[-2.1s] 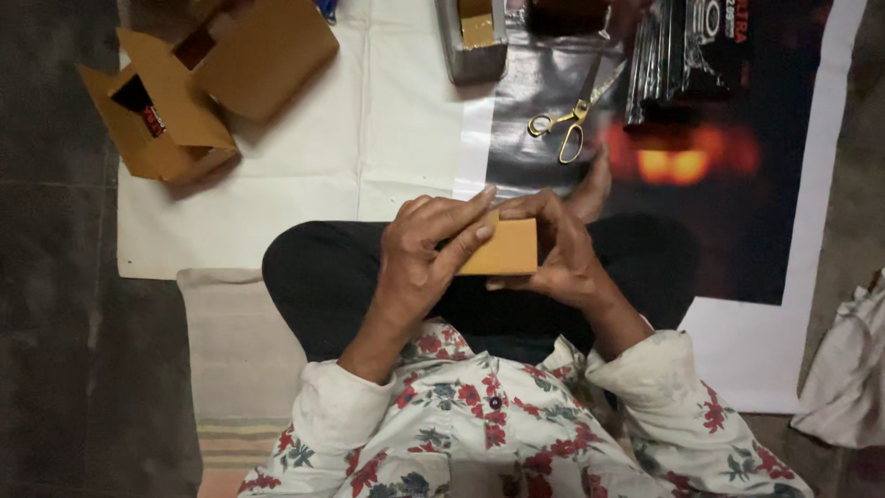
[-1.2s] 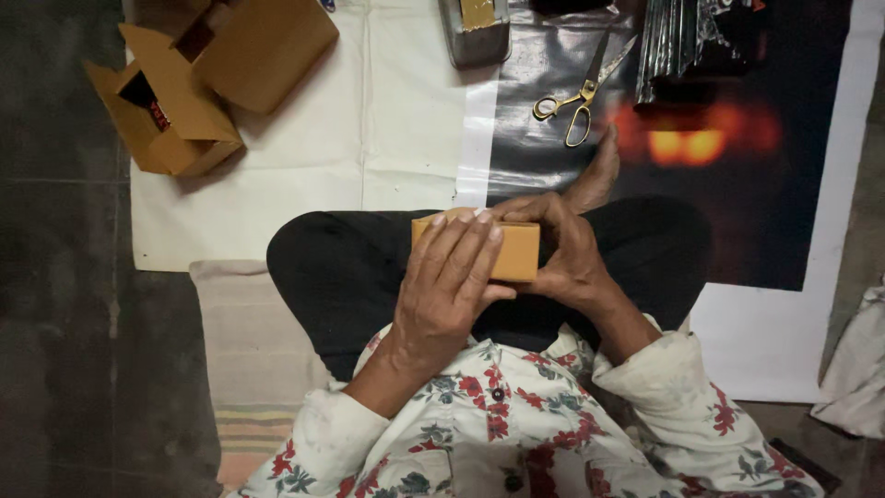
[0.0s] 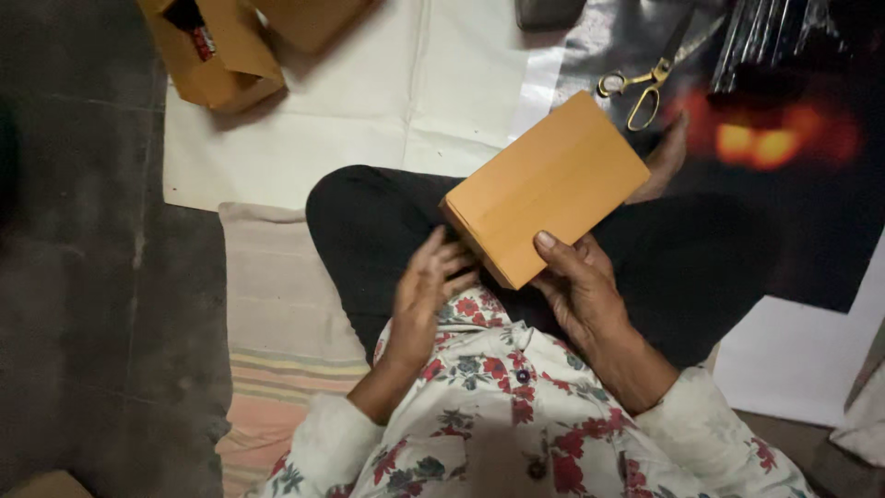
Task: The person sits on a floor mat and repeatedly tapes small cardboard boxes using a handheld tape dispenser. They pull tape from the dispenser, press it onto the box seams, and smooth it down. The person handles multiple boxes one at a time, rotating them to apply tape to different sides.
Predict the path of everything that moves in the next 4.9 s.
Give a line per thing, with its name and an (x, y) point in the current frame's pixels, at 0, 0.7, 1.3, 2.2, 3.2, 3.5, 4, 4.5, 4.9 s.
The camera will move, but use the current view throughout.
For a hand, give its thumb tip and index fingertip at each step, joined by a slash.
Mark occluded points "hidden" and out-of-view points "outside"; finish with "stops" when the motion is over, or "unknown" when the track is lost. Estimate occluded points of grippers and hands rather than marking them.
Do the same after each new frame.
taped brown cardboard box: (546, 190) (519, 194) (519, 210) (551, 158) (542, 146) (540, 140) (543, 128) (537, 129) (531, 130)
left hand: (433, 261)/(445, 228) (423, 204)/(440, 193) (451, 166)/(446, 165) (521, 123)/(492, 130) (476, 110)/(485, 113) (470, 92)/(471, 123) (453, 131)/(464, 64) (445, 92)/(459, 88) (434, 88)/(457, 76)
right hand: (545, 237)/(538, 218) (626, 194)/(594, 178) (598, 156)/(595, 156) (595, 104)/(629, 104) (669, 35)/(646, 91) (657, 46)/(633, 100) (700, 54)/(638, 55) (653, 41)/(604, 76) (661, 57)/(606, 70)

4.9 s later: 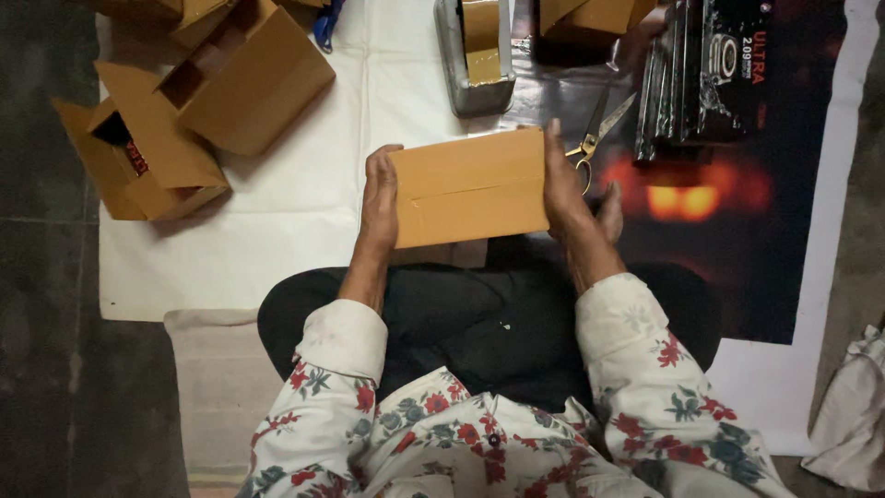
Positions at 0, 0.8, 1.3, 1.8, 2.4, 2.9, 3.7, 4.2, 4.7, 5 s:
taped brown cardboard box: (469, 188) (470, 201) (466, 192) (467, 194) (481, 182) (419, 125) outside stops
brown cardboard box with black packet inside: (145, 149) (145, 149) (145, 149) (145, 149) (145, 149) (145, 149) (145, 149) (145, 149) (147, 162) (146, 186)
left hand: (381, 157)/(401, 147) (418, 164)/(401, 164) (460, 199)/(383, 150) (421, 170)/(395, 170) (420, 208)/(429, 210) (332, 183)/(360, 183) outside (278, 199)/(288, 195) (181, 182)/(177, 185) (127, 195)/(138, 192)
right hand: (558, 127)/(522, 139) (500, 146)/(540, 141) (473, 190)/(548, 135) (514, 143)/(531, 132) (516, 137)/(524, 144) (541, 130)/(538, 132) (497, 167)/(511, 155) (502, 181)/(517, 177) (502, 201)/(514, 193) (492, 200)/(503, 196)

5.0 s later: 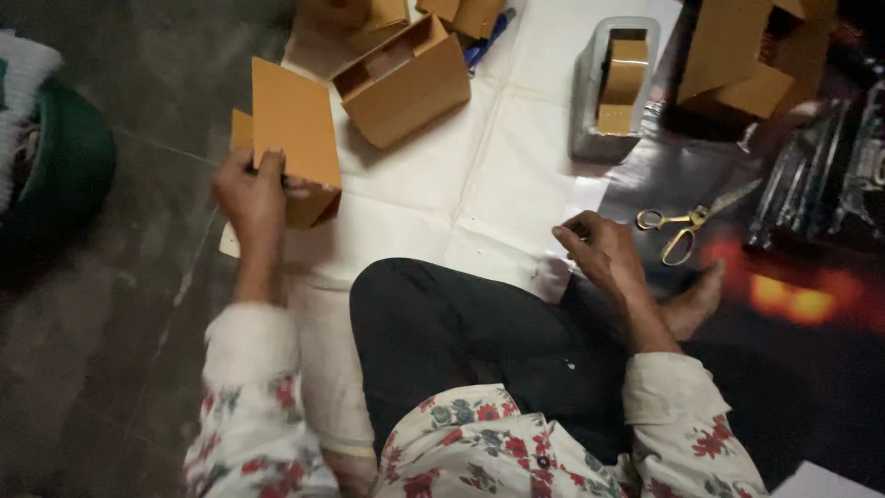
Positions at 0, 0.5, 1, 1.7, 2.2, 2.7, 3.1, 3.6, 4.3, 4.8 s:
brown cardboard box with black packet inside: (293, 145) (554, 204) (536, 197) (549, 207) (560, 205) (539, 230) (546, 228) (553, 234) (547, 187) (577, 187)
left hand: (274, 150)/(281, 150) (570, 251)/(551, 261) (538, 230)/(491, 192) (495, 222)/(519, 202) (512, 213)/(515, 208) (529, 220)/(518, 198) (536, 220)/(527, 201) (545, 224)/(532, 205) (539, 217)/(498, 193) (574, 250)/(564, 186)
right hand: (558, 230)/(567, 231) (565, 204)/(587, 180) (525, 221)/(561, 163) (586, 208)/(566, 186) (575, 216)/(564, 176) (539, 212)/(554, 192) (549, 201)/(555, 191) (555, 204)/(562, 188) (523, 223)/(591, 174) (585, 216)/(584, 195)

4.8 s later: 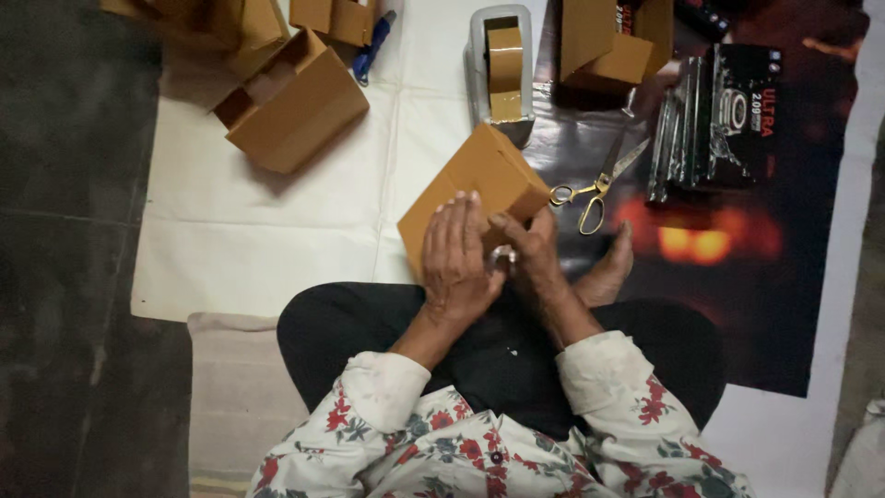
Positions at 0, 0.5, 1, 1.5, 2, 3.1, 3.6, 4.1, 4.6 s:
brown cardboard box with black packet inside: (474, 201) (491, 206) (462, 245) (476, 247) (485, 256) (453, 180) (509, 199) (485, 256) (501, 237)
left hand: (499, 251)/(471, 193) (476, 230)/(462, 186) (475, 241)/(431, 209) (483, 253)/(444, 211) (485, 250)/(464, 217) (467, 205)/(415, 186) (513, 247)/(498, 207) (486, 225)/(479, 203) (501, 201)/(496, 194)
right hand: (502, 216)/(500, 191) (528, 190)/(513, 172) (466, 219)/(473, 189) (484, 199)/(498, 177) (490, 183)/(504, 178) (434, 275)/(490, 181) (521, 185)/(531, 165) (508, 207)/(497, 201) (516, 191)/(511, 186)

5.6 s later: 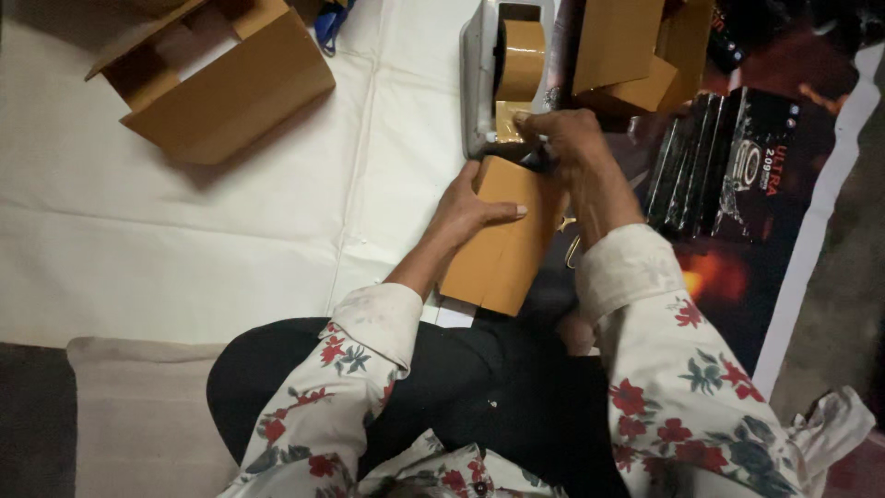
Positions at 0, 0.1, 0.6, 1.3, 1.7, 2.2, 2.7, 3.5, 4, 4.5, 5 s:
brown cardboard box with black packet inside: (503, 235) (504, 232) (501, 228) (509, 247) (512, 241) (514, 240) (517, 238) (514, 234) (517, 236) (517, 236) (518, 266)
roll of brown packing tape: (521, 61) (523, 58) (517, 78) (522, 83) (520, 80) (514, 86) (517, 85) (519, 82) (519, 82) (530, 65) (552, 8)
left hand: (523, 210)/(497, 175) (525, 207)/(497, 175) (511, 196)/(482, 166) (515, 213)/(484, 191) (516, 210)/(478, 189) (515, 207)/(480, 183) (517, 209)/(480, 185) (514, 207)/(480, 185) (516, 213)/(485, 177) (449, 145)/(501, 159) (453, 51)/(539, 90)
right hand: (519, 111)/(522, 120) (525, 111)/(529, 121) (542, 173)/(537, 172) (534, 187)/(559, 177) (531, 185)/(559, 177) (531, 182)/(558, 177) (531, 179)/(555, 181) (532, 215)/(563, 237) (503, 193)/(512, 180) (524, 194)/(518, 181) (527, 231)/(534, 200)

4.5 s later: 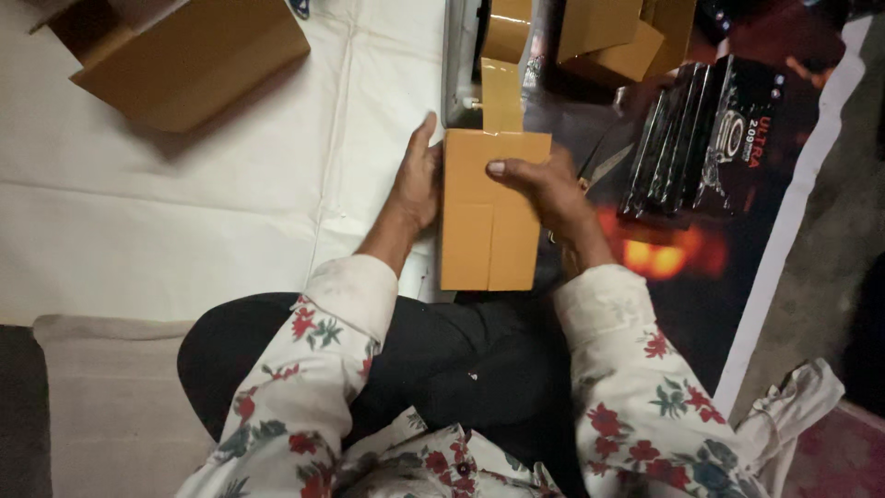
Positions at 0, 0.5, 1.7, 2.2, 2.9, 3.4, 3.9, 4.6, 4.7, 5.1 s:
brown cardboard box with black packet inside: (494, 210) (495, 240) (490, 215) (506, 197) (496, 217) (494, 229) (497, 229) (492, 208) (492, 196) (485, 201)
roll of brown packing tape: (506, 33) outside outside outside (521, 14) outside outside (514, 15) (510, 18) (503, 19)
left hand: (425, 118)/(478, 134) (428, 19)/(516, 64) (504, 214)/(479, 169) (509, 213)/(481, 164) (429, 97)/(498, 138) (439, 30)/(502, 71) (476, 191)/(485, 197) (481, 215)/(449, 160) (486, 210)/(460, 148) (476, 222)/(451, 156)
right hand: (500, 167)/(495, 155) (503, 204)/(511, 173) (495, 160)/(501, 181) (569, 133)/(515, 171) (531, 177)/(502, 187) (532, 198)/(510, 190) (531, 195)/(504, 191) (510, 212)/(525, 161) (516, 215)/(532, 149) (513, 178)/(517, 147)

